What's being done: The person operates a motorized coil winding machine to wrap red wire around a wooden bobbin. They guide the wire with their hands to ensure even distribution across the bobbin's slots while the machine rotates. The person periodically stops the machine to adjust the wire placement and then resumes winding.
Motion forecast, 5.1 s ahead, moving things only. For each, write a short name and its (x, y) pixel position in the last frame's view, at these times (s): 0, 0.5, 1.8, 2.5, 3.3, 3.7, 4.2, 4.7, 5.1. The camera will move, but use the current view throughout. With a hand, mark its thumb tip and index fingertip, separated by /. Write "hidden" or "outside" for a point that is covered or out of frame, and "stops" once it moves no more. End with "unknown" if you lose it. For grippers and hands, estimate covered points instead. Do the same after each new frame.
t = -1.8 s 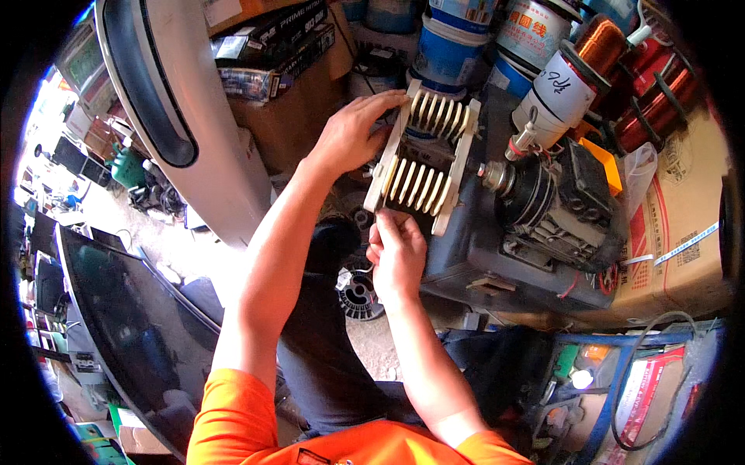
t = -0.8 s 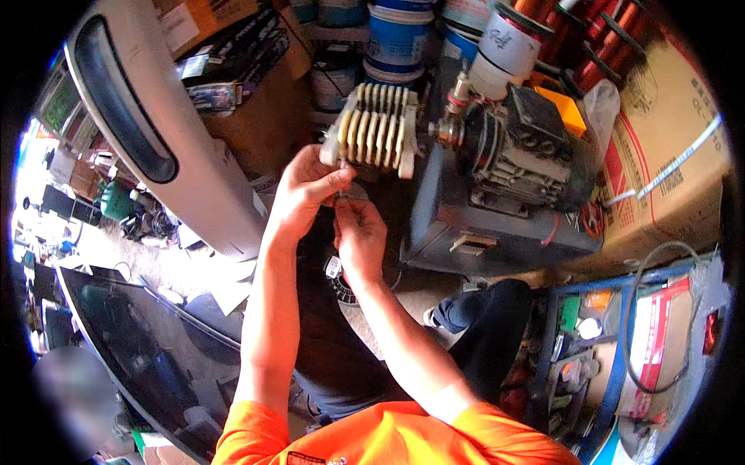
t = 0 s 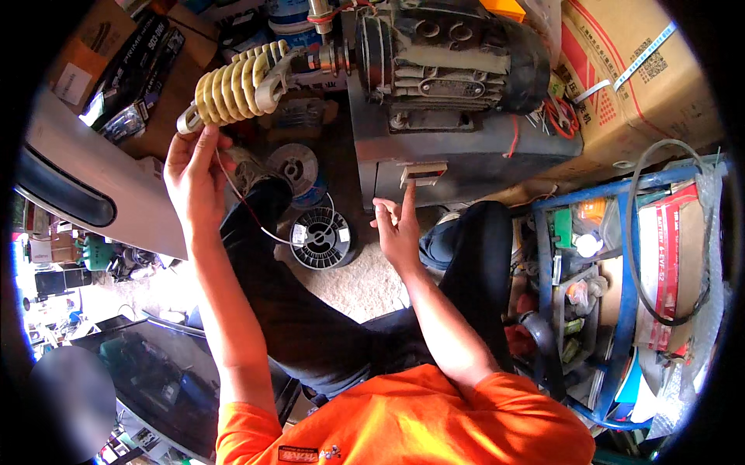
cream slotted winding bobbin: (236, 86) (240, 88) (180, 105) stops
thin white sleeve tube: (225, 172) (224, 175) (248, 141) (257, 148) (257, 147) (258, 149) stops
red copper wire: (247, 206) (248, 210) (242, 112) (253, 124) (251, 122) (253, 123) stops
left hand: (208, 126)/(209, 122) (205, 129)/(206, 124) (247, 161)/(255, 165) (260, 162)/(266, 173) (261, 167)/(264, 183) stops
right hand: (380, 208)/(414, 185) (378, 209)/(413, 182) (261, 178)/(261, 185) (270, 182)/(269, 185) (268, 184)/(265, 191) (270, 185)/(267, 193) stops

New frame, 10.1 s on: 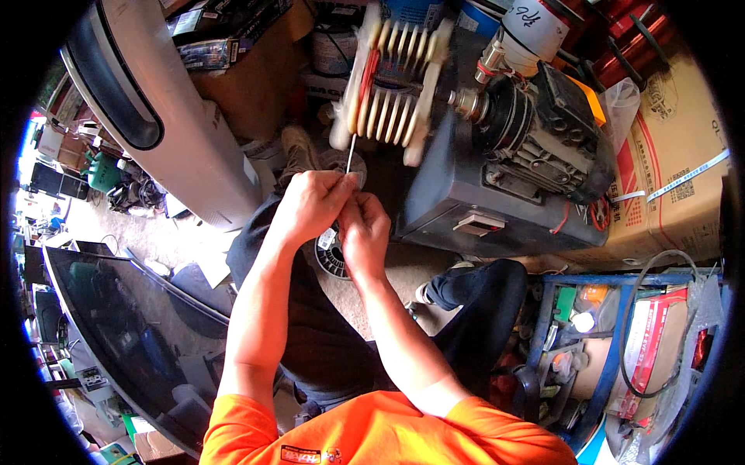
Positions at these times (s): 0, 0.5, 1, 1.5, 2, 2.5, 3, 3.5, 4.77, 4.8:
thin white sleeve tube: (350, 155) (350, 156) (350, 158) (345, 156) (343, 157) (344, 157) (344, 158) (344, 156) (366, 108) (364, 108)
red copper wire: (356, 128) (354, 129) (354, 131) (349, 127) (346, 132) (348, 128) (345, 131) (350, 128) (361, 200) (360, 200)
left hand: (354, 178)/(340, 193) (355, 180)/(341, 195) (355, 180)/(343, 193) (351, 179)/(338, 194) (350, 180)/(337, 194) (349, 180)/(336, 194) (350, 178)/(335, 195) (350, 179)/(336, 194) (370, 138)/(376, 149) (367, 133)/(376, 144)
right hand: (347, 198)/(339, 197) (348, 199)/(340, 200) (347, 200)/(340, 198) (344, 198)/(338, 199) (341, 198)/(336, 200) (341, 197)/(336, 202) (342, 197)/(336, 200) (340, 198)/(335, 200) (346, 231)/(346, 234) (343, 235)/(345, 237)

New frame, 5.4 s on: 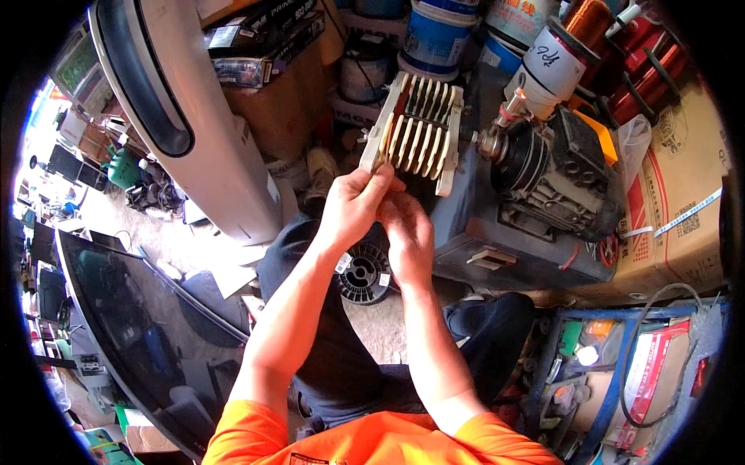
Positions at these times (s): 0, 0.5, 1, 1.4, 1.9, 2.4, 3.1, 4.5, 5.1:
cream slotted winding bobbin: (417, 130) (417, 130) (414, 131) (427, 112) (426, 119) (428, 115) (417, 130) stops
red copper wire: (385, 192) (386, 192) (402, 184) (399, 167) (394, 178) (396, 178) (390, 190) (396, 171) (394, 179)
left hand: (388, 170)/(397, 189) (386, 172)/(387, 180) (379, 170)/(366, 171) (391, 104)/(380, 76) (413, 52)/(405, 40) (367, 109)/(381, 141) (358, 129)/(373, 156) (392, 197)/(391, 206) (392, 197)/(391, 207)
right hand: (386, 207)/(382, 195) (383, 200)/(383, 191) (406, 189)/(403, 185) (399, 182)/(390, 188) (393, 189)/(384, 196) (395, 186)/(383, 197) (387, 203)/(378, 215) (392, 207)/(378, 217) (392, 208)/(378, 218)

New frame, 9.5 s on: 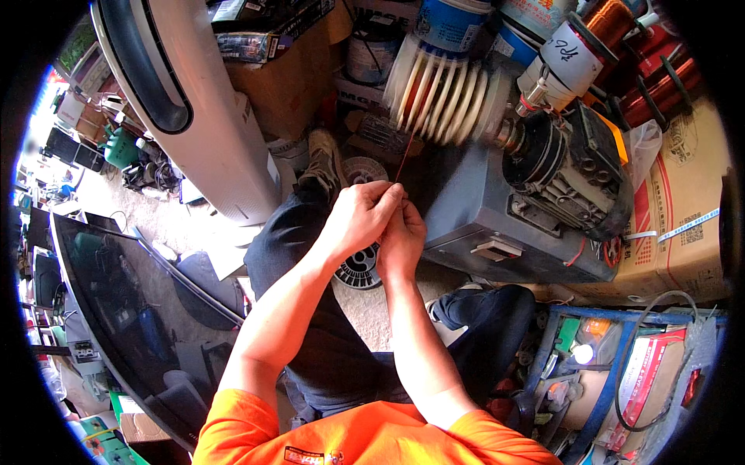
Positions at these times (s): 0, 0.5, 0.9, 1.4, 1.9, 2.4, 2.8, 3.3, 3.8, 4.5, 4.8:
red copper wire: (404, 160) (398, 169) (398, 168) (393, 163) (395, 169) (398, 167) (393, 167) (392, 159) (397, 168) (391, 159) (389, 169)

